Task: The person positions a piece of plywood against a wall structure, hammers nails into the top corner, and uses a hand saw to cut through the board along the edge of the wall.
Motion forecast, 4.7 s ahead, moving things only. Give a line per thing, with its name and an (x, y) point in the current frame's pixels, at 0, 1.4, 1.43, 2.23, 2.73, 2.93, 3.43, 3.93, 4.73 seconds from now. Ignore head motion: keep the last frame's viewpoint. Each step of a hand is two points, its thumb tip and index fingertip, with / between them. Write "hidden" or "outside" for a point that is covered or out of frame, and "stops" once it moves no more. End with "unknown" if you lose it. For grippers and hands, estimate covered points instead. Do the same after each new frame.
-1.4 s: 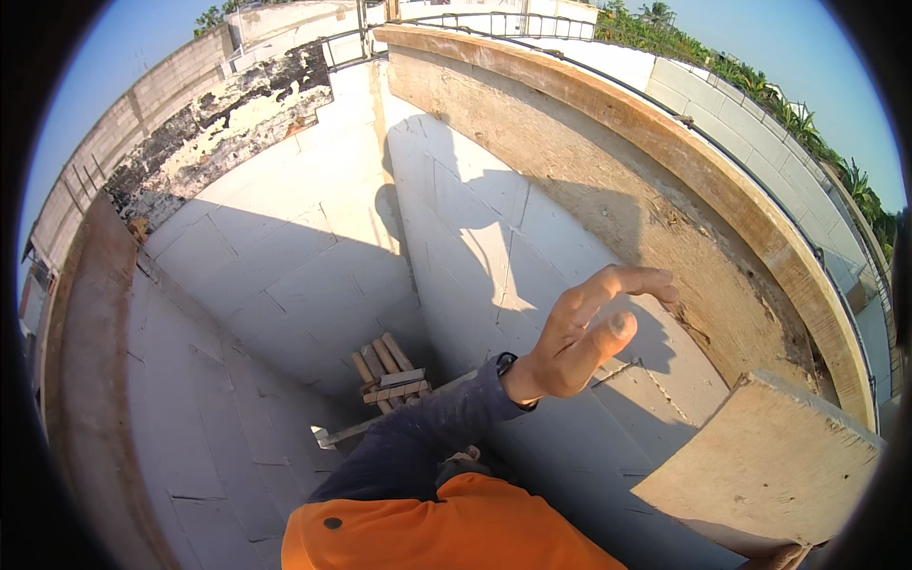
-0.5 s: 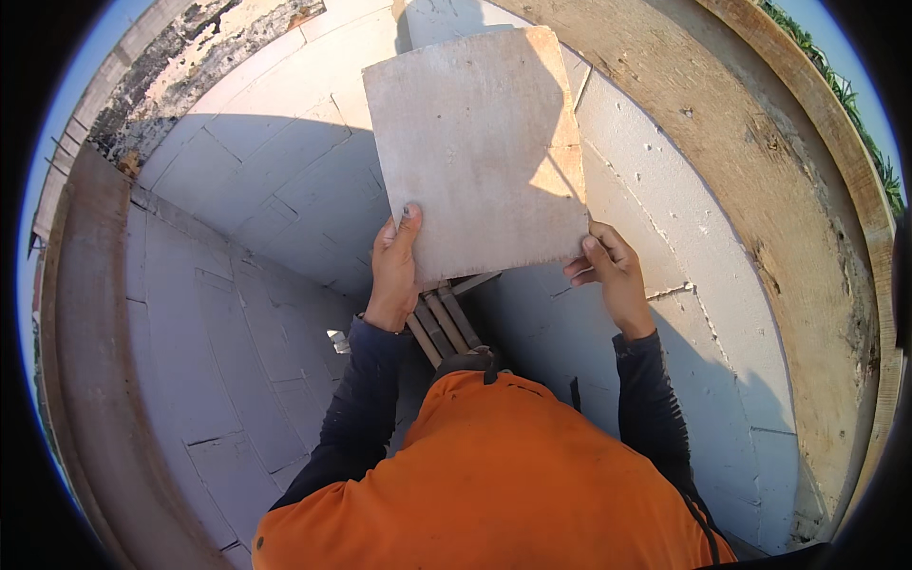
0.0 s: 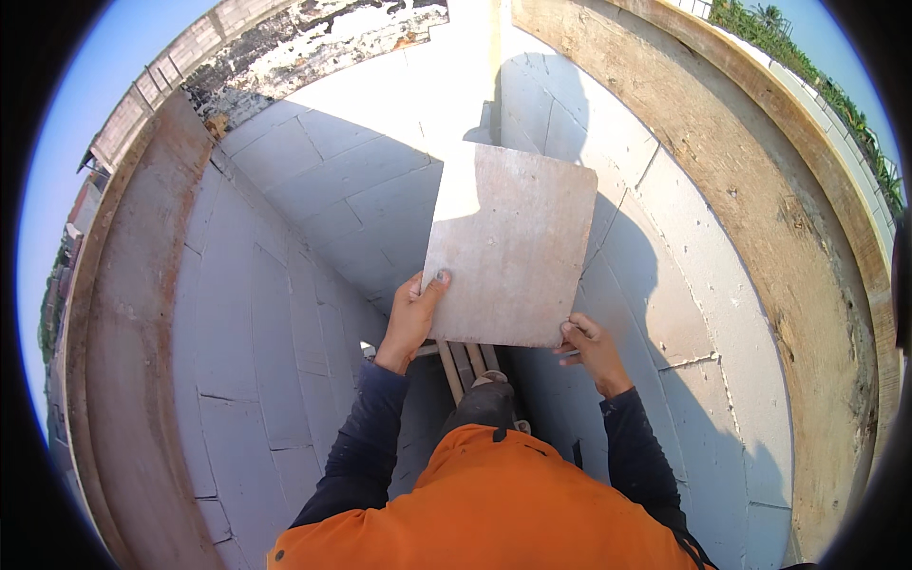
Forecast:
small plywood piece: (510, 245) outside outside outside outside outside outside outside outside
left hand: (447, 270)/(454, 269) outside outside outside outside outside outside outside outside
right hand: (566, 323)/(559, 320) (489, 147)/(485, 155) (490, 146)/(485, 154) (458, 54)/(462, 61) (451, 15)/(453, 32) (449, 20)/(456, 38) (458, 20)/(460, 35) (459, 22)/(459, 38) outside

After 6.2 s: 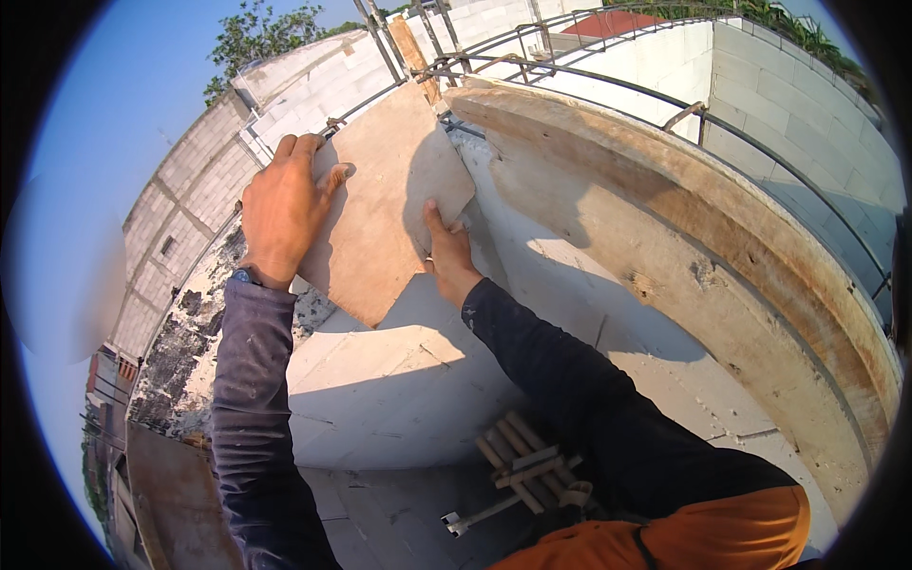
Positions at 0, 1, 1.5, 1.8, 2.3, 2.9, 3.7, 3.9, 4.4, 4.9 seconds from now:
small plywood piece: (382, 199) (373, 401) (526, 498) (567, 517) (628, 540) (692, 556) hidden hidden hidden hidden
left hand: (345, 171)/(315, 143) (341, 331)/(310, 309) (525, 480)/(518, 477) (645, 482)/(648, 473) (697, 518)/(706, 509) (690, 533)/(703, 523) (734, 547)/(747, 526) (736, 542)/(750, 521) (722, 524)/(736, 508) (735, 537)/(748, 522)
right hand: (425, 202)/(430, 219) (471, 329)/(463, 329) (673, 516)/(664, 516) outside/(741, 562) unknown

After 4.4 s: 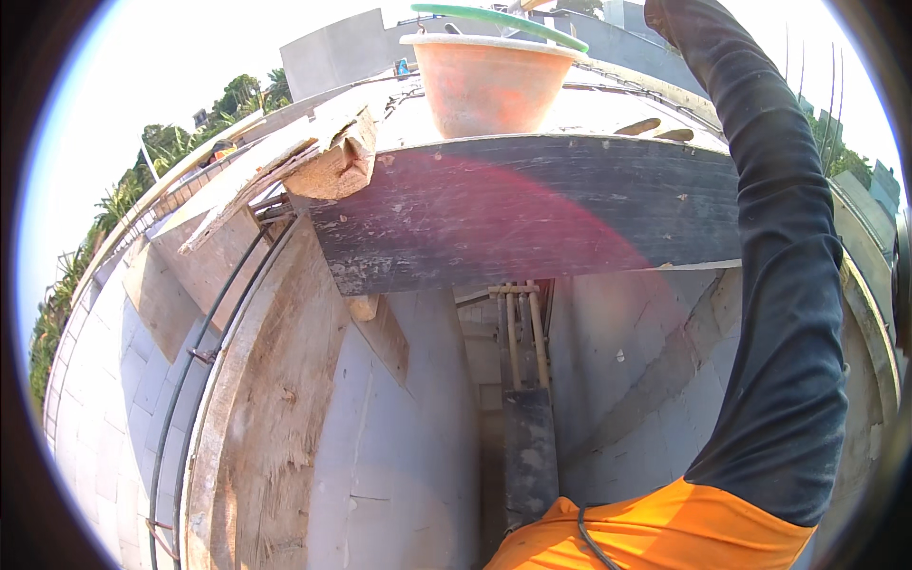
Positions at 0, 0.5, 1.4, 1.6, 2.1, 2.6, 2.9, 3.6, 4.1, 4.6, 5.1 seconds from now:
hatchet with wooden handle: (533, 6) outside outside hidden hidden hidden hidden hidden hidden hidden hidden

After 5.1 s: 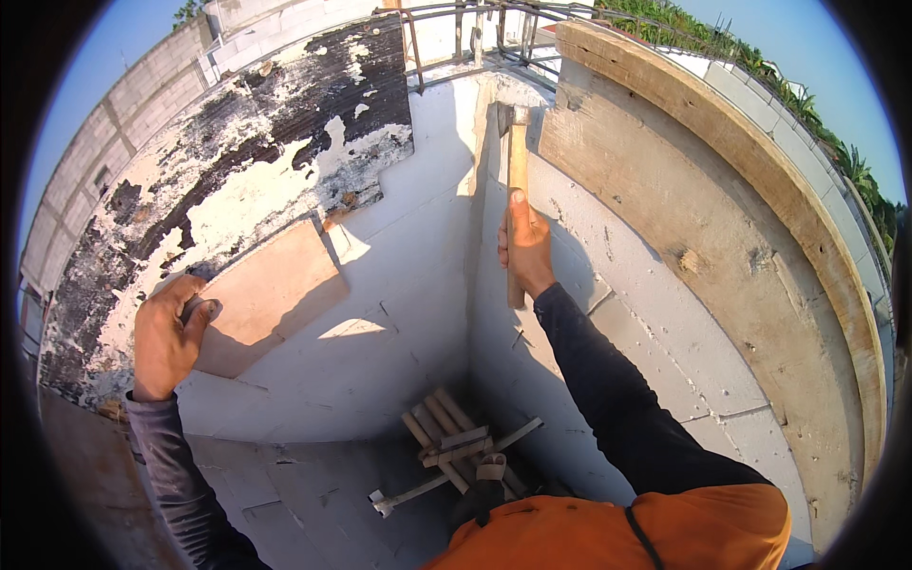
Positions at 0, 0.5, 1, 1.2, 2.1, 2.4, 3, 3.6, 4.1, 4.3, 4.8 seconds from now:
hatchet with wooden handle: (517, 164) (523, 161) (515, 172) (514, 167) (530, 142) (525, 149) (510, 172) (505, 179) (517, 162) (514, 160) (513, 151)
right hand: (518, 192)/(507, 228) (526, 193)/(513, 223) (518, 205)/(507, 246) (510, 189)/(497, 223) (524, 177)/(497, 207) (522, 184)/(496, 218) (516, 197)/(492, 234) (508, 205)/(488, 243) (513, 194)/(486, 220) (510, 194)/(482, 226) (514, 175)/(493, 215)

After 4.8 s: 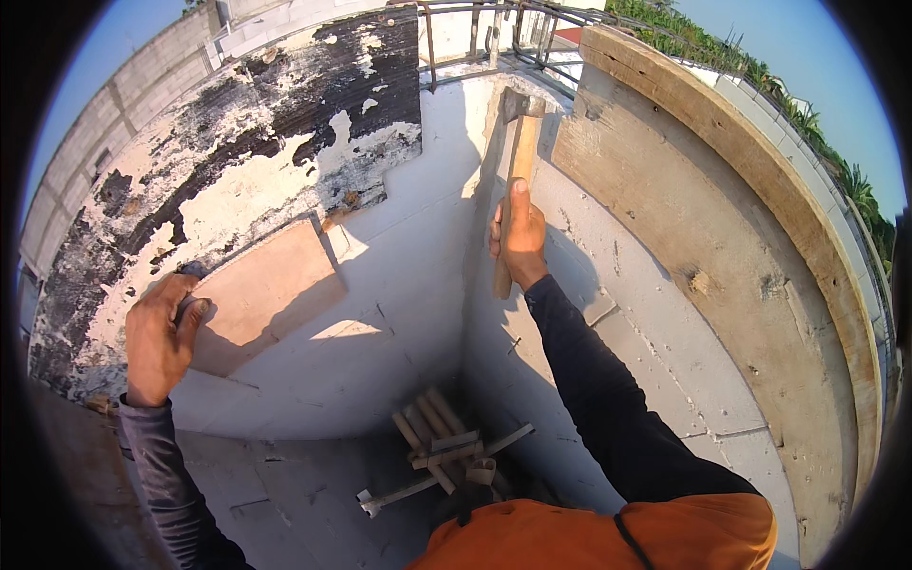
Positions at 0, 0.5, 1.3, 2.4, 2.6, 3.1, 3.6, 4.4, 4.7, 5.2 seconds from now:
small plywood piece: (265, 295) (267, 295) (266, 295) (432, 99) (440, 100) (428, 91) (421, 88) (417, 81) stops
hatchet with wooden handle: (523, 154) (537, 186) (525, 190) (514, 341) (514, 280) (496, 196) (500, 197) (504, 151) (494, 125) (483, 89)
left hand: (195, 304)/(189, 285) (196, 302)/(192, 283) (200, 301)/(194, 279) (400, 33)/(385, 6) (411, 31)/(395, 2) (409, 33)/outside (409, 38)/(363, 13) (407, 68)/(384, 0) (409, 75)/(380, 2) (419, 71)/outside
right hand: (523, 178)/(499, 218) (529, 211)/(505, 239) (533, 214)/(505, 257) (517, 368)/(510, 382) (511, 304)/(499, 322) (493, 219)/(475, 243) (499, 220)/(488, 243) (488, 176)/(483, 187) (493, 158)/(476, 159) (491, 124)/(483, 120)

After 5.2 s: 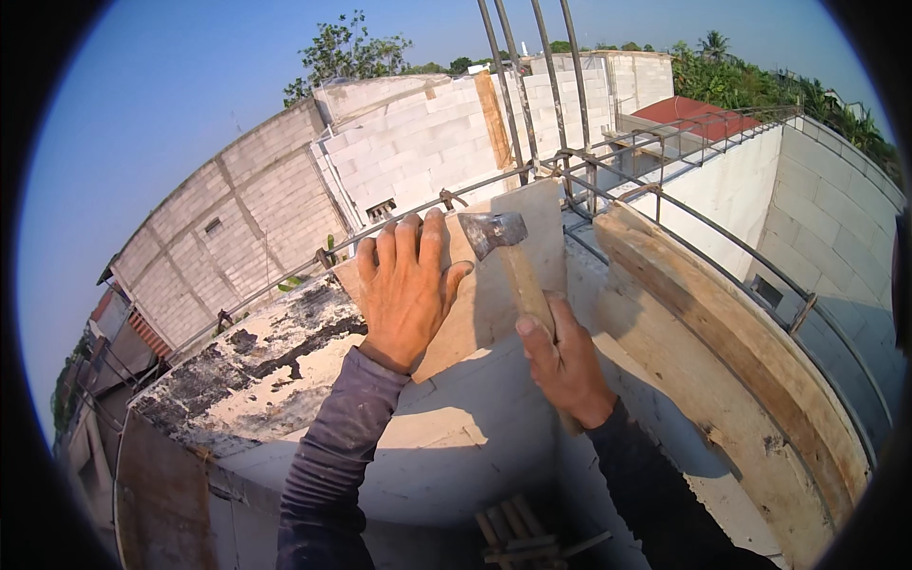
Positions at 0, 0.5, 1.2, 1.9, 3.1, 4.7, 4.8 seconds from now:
small plywood piece: (472, 279) (474, 279) (463, 284) (464, 282) (480, 308) hidden hidden
hatchet with wooden handle: (522, 281) (523, 274) (517, 260) (525, 284) (548, 394) (535, 368) (539, 377)
left hand: (471, 268)/(436, 209) (472, 263)/(439, 206) (471, 264)/(435, 207) (470, 264)/(440, 210) (453, 258)/(424, 206) unknown
right hand: (523, 320)/(528, 302) (528, 320)/(536, 296) (521, 307)/(534, 261) (523, 331)/(542, 289) (541, 410)/(544, 404) (524, 392)/(532, 389) (530, 399)/(536, 398)

